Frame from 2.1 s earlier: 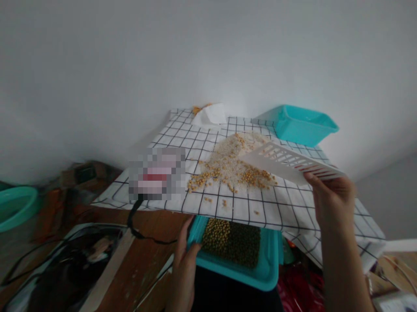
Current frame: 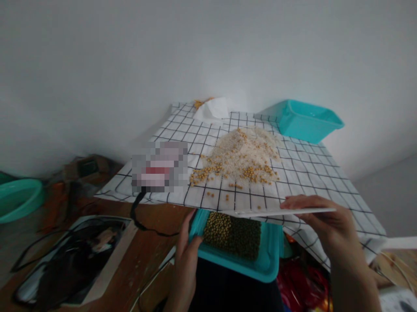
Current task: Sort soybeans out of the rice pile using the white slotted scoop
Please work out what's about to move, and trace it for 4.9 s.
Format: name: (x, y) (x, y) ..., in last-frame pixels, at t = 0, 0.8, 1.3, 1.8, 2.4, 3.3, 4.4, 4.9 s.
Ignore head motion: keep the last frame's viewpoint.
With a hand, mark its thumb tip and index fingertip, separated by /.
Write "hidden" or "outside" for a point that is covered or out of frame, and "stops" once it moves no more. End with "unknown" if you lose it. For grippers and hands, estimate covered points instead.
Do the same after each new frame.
white slotted scoop: (280, 213) (287, 185) (285, 159) (288, 168) (273, 176) (270, 178) (275, 187) (278, 198)
right hand: (295, 210)/(290, 210) (299, 191)/(301, 187) (296, 169)/(298, 165) (298, 178)/(300, 175) (285, 183)/(288, 178) (283, 185)/(285, 182) (287, 193)/(288, 190) (287, 199)/(285, 195)

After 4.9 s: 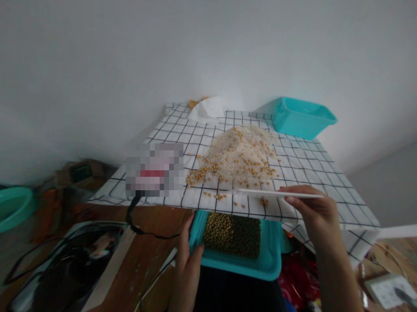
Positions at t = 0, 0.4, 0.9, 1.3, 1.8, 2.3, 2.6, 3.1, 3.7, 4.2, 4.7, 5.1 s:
white slotted scoop: (275, 195) (279, 200) (280, 199) (274, 203) (283, 204) (282, 203) (260, 191) (265, 199) (239, 197) (224, 155) (232, 158) (225, 171)
teal tray of sorted beans: (236, 243) (236, 242) (236, 242) (236, 242) (236, 243) (229, 243) (213, 239) (213, 240) stops
left hand: (199, 238)/(193, 214) (198, 237)/(193, 214) (198, 237)/(193, 214) (198, 238)/(193, 214) (198, 239)/(192, 216) (193, 241)/(182, 216) (185, 241)/(172, 215) (184, 244)/(174, 216) (184, 243)/(173, 217) (180, 242)/(173, 219) (182, 243)/(173, 215) (183, 242)/(173, 215)
right hand: (284, 196)/(282, 192) (287, 203)/(286, 200) (288, 204)/(286, 202) (283, 206)/(280, 204) (286, 207)/(284, 203) (284, 207)/(281, 202) (270, 200)/(270, 196) (271, 204)/(269, 200) (248, 206)/(242, 203) (237, 162)/(235, 161) (244, 162)/(242, 158) (237, 168)/(237, 165)

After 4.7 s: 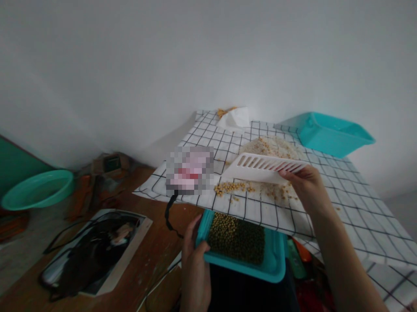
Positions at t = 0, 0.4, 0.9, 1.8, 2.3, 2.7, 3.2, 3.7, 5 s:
white slotted scoop: (264, 168) (257, 179) (266, 176) (280, 181) (284, 182) (286, 182) (296, 191) (304, 209) (330, 219)
left hand: (210, 243)/(202, 215) (213, 243)/(203, 215) (212, 241)/(203, 215) (193, 228)/(199, 221) (191, 228)/(194, 228) (173, 231)/(174, 228) (206, 229)/(212, 222) (210, 234)/(203, 214) (211, 237)/(204, 216)
right hand: (276, 173)/(274, 169) (270, 178)/(270, 175) (280, 179)/(279, 173) (296, 185)/(295, 180) (301, 186)/(301, 182) (304, 187)/(305, 182) (311, 196)/(312, 192) (310, 213)/(309, 207) (337, 224)/(336, 220)

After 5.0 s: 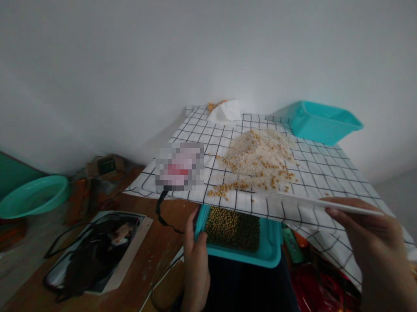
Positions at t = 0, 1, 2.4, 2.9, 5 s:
white slotted scoop: (316, 205) (281, 174) (240, 183) (245, 189) (262, 184)
right hand: (323, 208)/(321, 204) (292, 181)/(292, 178) (253, 184)/(248, 183) (262, 186)/(257, 188) (273, 182)/(271, 184)

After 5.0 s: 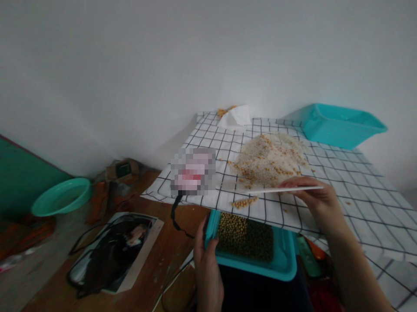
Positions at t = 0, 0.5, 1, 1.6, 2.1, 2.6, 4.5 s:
white slotted scoop: (277, 191) (280, 221) (288, 175) (310, 182) (343, 201) (381, 224) outside
teal tray of sorted beans: hidden (251, 243) (250, 243) (250, 242) (258, 244) (272, 249) (269, 248)
right hand: (289, 189)/(287, 191) (311, 219)/(299, 220) (300, 183)/(300, 181) (321, 189)/(324, 184) unknown

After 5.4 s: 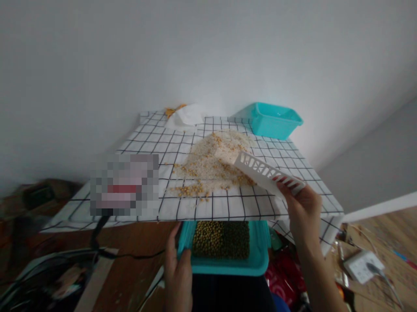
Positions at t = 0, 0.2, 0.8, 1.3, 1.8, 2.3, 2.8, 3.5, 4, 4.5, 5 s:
white slotted scoop: (268, 175) (275, 174) (305, 194) (311, 211) (301, 214) (290, 222) (255, 161) (273, 164) (287, 172) (290, 188) (293, 204)
right hand: (280, 182)/(277, 178) (287, 183)/(285, 179) (319, 206)/(324, 201) (326, 225)/(326, 216) (317, 231)/(313, 224) (301, 226)/(296, 222) (264, 165)/(263, 163) (282, 170)/(282, 167) (298, 181)/(302, 178) unknown

